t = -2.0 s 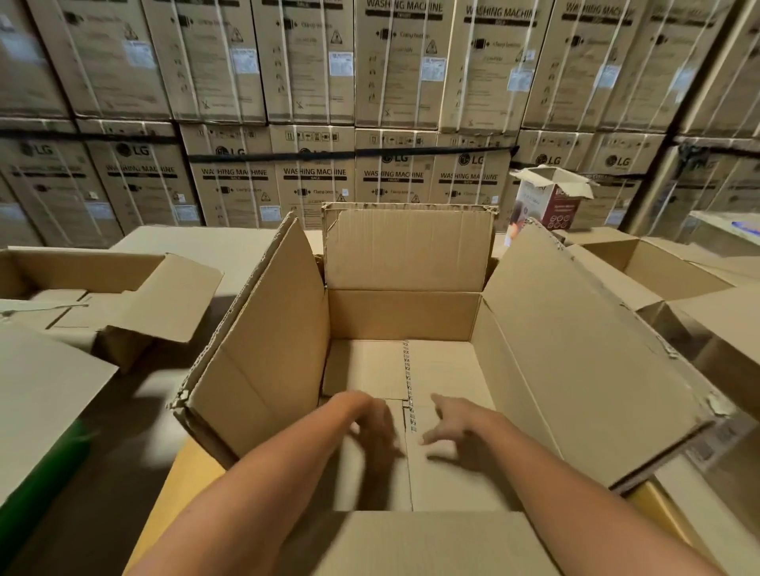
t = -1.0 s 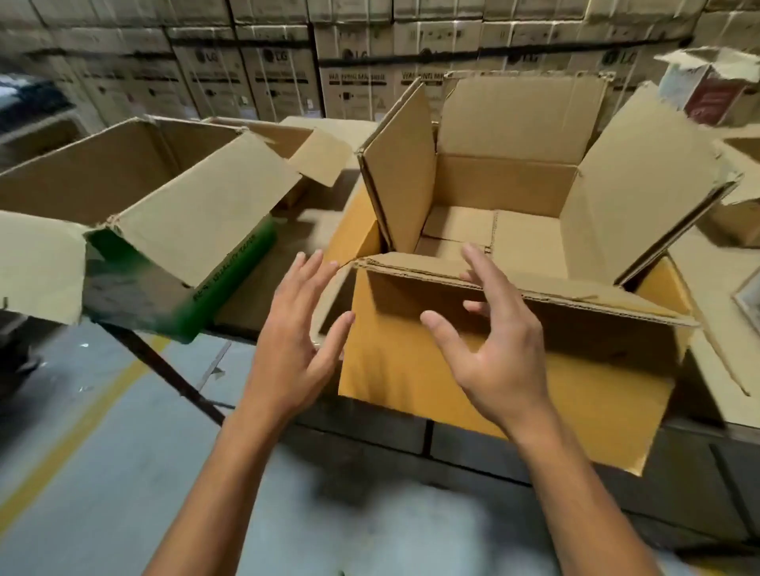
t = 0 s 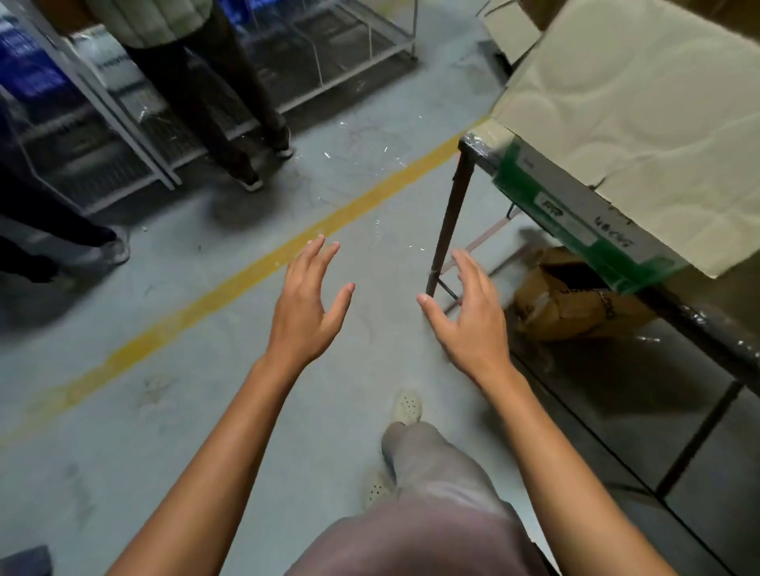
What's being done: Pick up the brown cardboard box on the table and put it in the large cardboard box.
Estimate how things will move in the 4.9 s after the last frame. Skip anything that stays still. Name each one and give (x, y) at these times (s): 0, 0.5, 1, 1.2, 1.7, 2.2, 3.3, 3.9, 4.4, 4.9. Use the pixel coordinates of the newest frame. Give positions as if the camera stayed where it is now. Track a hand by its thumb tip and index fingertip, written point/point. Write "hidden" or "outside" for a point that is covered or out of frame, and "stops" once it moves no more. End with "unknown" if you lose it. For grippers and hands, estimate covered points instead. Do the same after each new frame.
shallow brown cardboard box: outside outside outside outside outside outside (699, 102) (697, 43) outside outside
left hand: (348, 284)/(335, 246) (309, 103)/(300, 72) (334, 6)/outside outside outside outside outside outside outside outside
right hand: (423, 292)/(453, 251) (363, 102)/(390, 81) (371, 9)/(401, 1) outside outside outside outside outside outside outside

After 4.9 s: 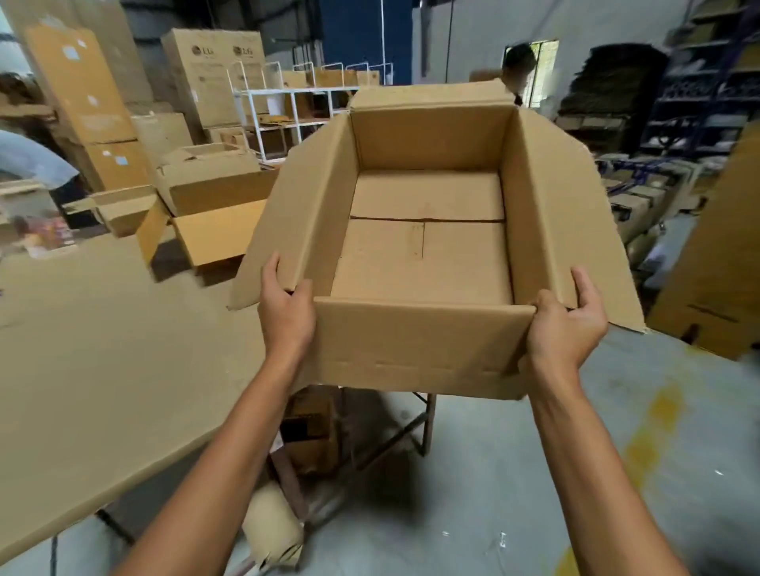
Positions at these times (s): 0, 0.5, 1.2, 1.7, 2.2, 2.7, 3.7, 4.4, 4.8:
shallow brown cardboard box: (425, 243) (617, 302) (571, 357) (559, 316) (518, 260) (460, 226) (388, 135) (328, 115) (299, 125)
left hand: (305, 274)/(273, 249) (508, 286)/(495, 269) (511, 330)/(512, 326) (508, 301)/(511, 303) (484, 256)/(476, 258) (433, 230)/(426, 231) (376, 145)/(371, 136) (322, 129)/(315, 120) (296, 134)/(289, 128)
right hand: (543, 297)/(573, 269) (738, 355)/outside (642, 362)/(653, 363) (606, 305)/(606, 307) (552, 249)/(550, 248) (483, 214)/(480, 212) (402, 146)/(399, 141) (322, 128)/(314, 121) (277, 131)/(279, 128)

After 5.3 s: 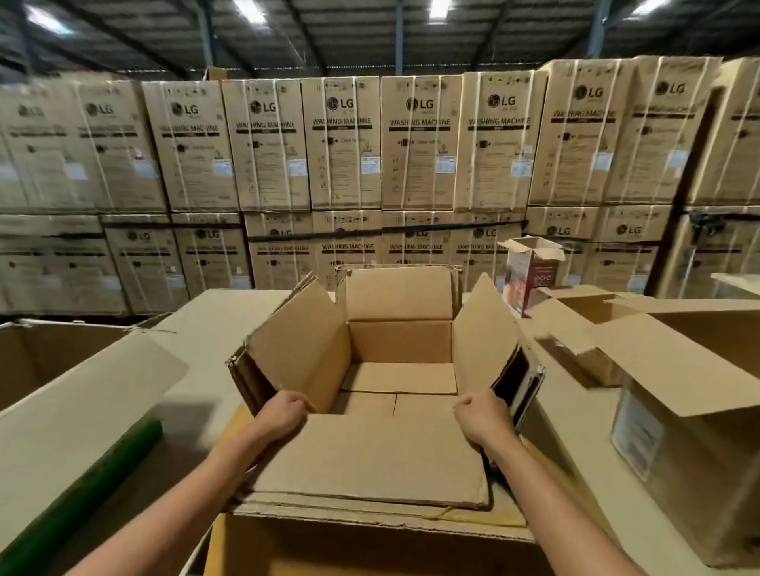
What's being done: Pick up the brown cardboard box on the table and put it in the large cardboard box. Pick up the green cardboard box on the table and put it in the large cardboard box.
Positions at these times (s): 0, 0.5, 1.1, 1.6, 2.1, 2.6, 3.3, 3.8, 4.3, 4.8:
left hand: (296, 408)/(313, 416) (316, 415)/(303, 426) (367, 426)/(369, 402) (371, 448)/(373, 424) (374, 347)/(375, 307) (346, 331)/(335, 277) outside outside outside outside
right hand: (470, 408)/(462, 416) (460, 420)/(470, 434) (414, 420)/(420, 404) (387, 467)/(407, 458) (391, 356)/(415, 309) (411, 328)/(457, 262) outside outside outside outside

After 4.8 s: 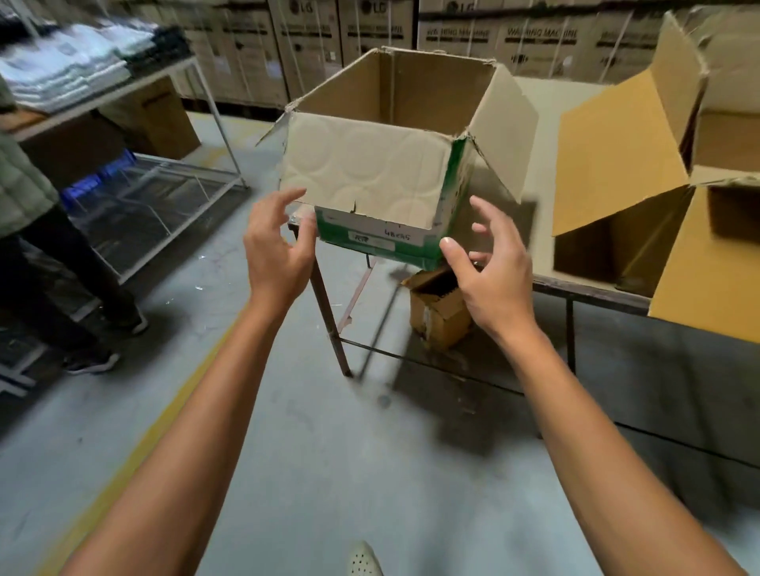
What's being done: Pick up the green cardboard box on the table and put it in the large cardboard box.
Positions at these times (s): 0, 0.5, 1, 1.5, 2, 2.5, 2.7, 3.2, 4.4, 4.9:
green and white cardboard box: (398, 154) (389, 155) (392, 162) (395, 173) (396, 203) (419, 254) (438, 268) (633, 191) outside outside
left hand: (308, 213)/(304, 193) (293, 100)/(302, 100) (301, 114)/(290, 104) (297, 150)/(263, 147) (268, 176)/(269, 154) (286, 220)/(284, 221) (275, 256)/(293, 210) (368, 195)/(376, 63) outside outside
right hand: (449, 238)/(471, 199) (455, 136)/(459, 129) (458, 142)/(474, 127) (439, 160)/(466, 178) (445, 231)/(486, 217) (501, 292)/(531, 247) (556, 341)/(596, 280) outside outside outside

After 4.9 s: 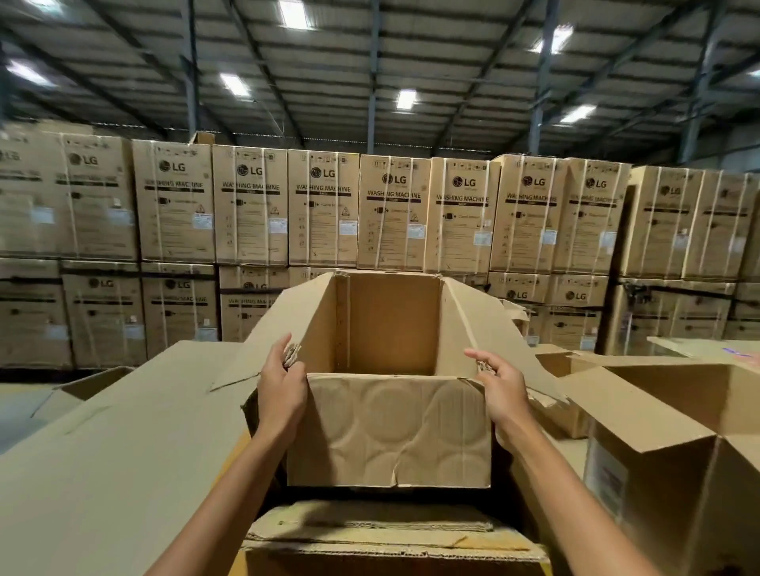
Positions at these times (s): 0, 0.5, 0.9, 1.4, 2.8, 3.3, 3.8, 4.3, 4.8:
green and white cardboard box: (389, 374) (383, 377) (387, 412) (382, 409) (382, 409) (389, 399) (383, 393) stops
left hand: (296, 363)/(292, 332) (301, 370)/(309, 351) (322, 403)/(323, 396) (338, 367)/(331, 359) (362, 370)/(355, 356) (390, 409)/(378, 394) (417, 477)/(403, 424) outside unknown
right hand: (481, 368)/(462, 344) (463, 365)/(445, 351) (469, 411)/(452, 404) (445, 368)/(444, 370) (427, 381)/(429, 370) (417, 404)/(419, 408) (466, 483)/(481, 436) outside unknown

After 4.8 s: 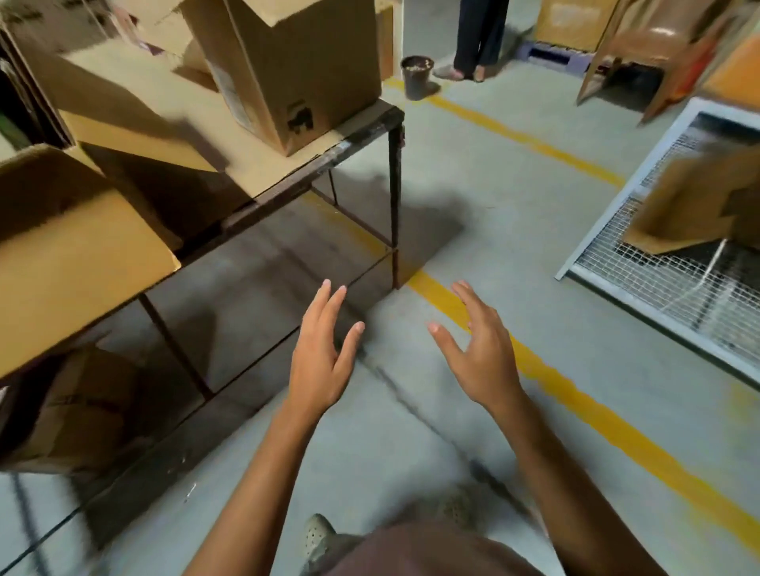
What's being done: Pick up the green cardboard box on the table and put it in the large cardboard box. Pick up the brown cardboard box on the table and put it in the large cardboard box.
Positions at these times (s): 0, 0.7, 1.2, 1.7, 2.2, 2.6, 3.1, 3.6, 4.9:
deep brown cardboard box with white label: (297, 65) (297, 65) (297, 65) (283, 64) (271, 60) (288, 69) (321, 91) (362, 220) outside
left hand: (359, 321)/(344, 285) (393, 191)/(374, 166) outside outside outside (269, 28)/(237, 31) (338, 96)/(297, 90) (473, 242)/(434, 257) unknown
right hand: (434, 322)/(454, 285) (462, 178)/(469, 151) outside outside outside outside outside (542, 80)/(521, 67) (60, 237)/outside

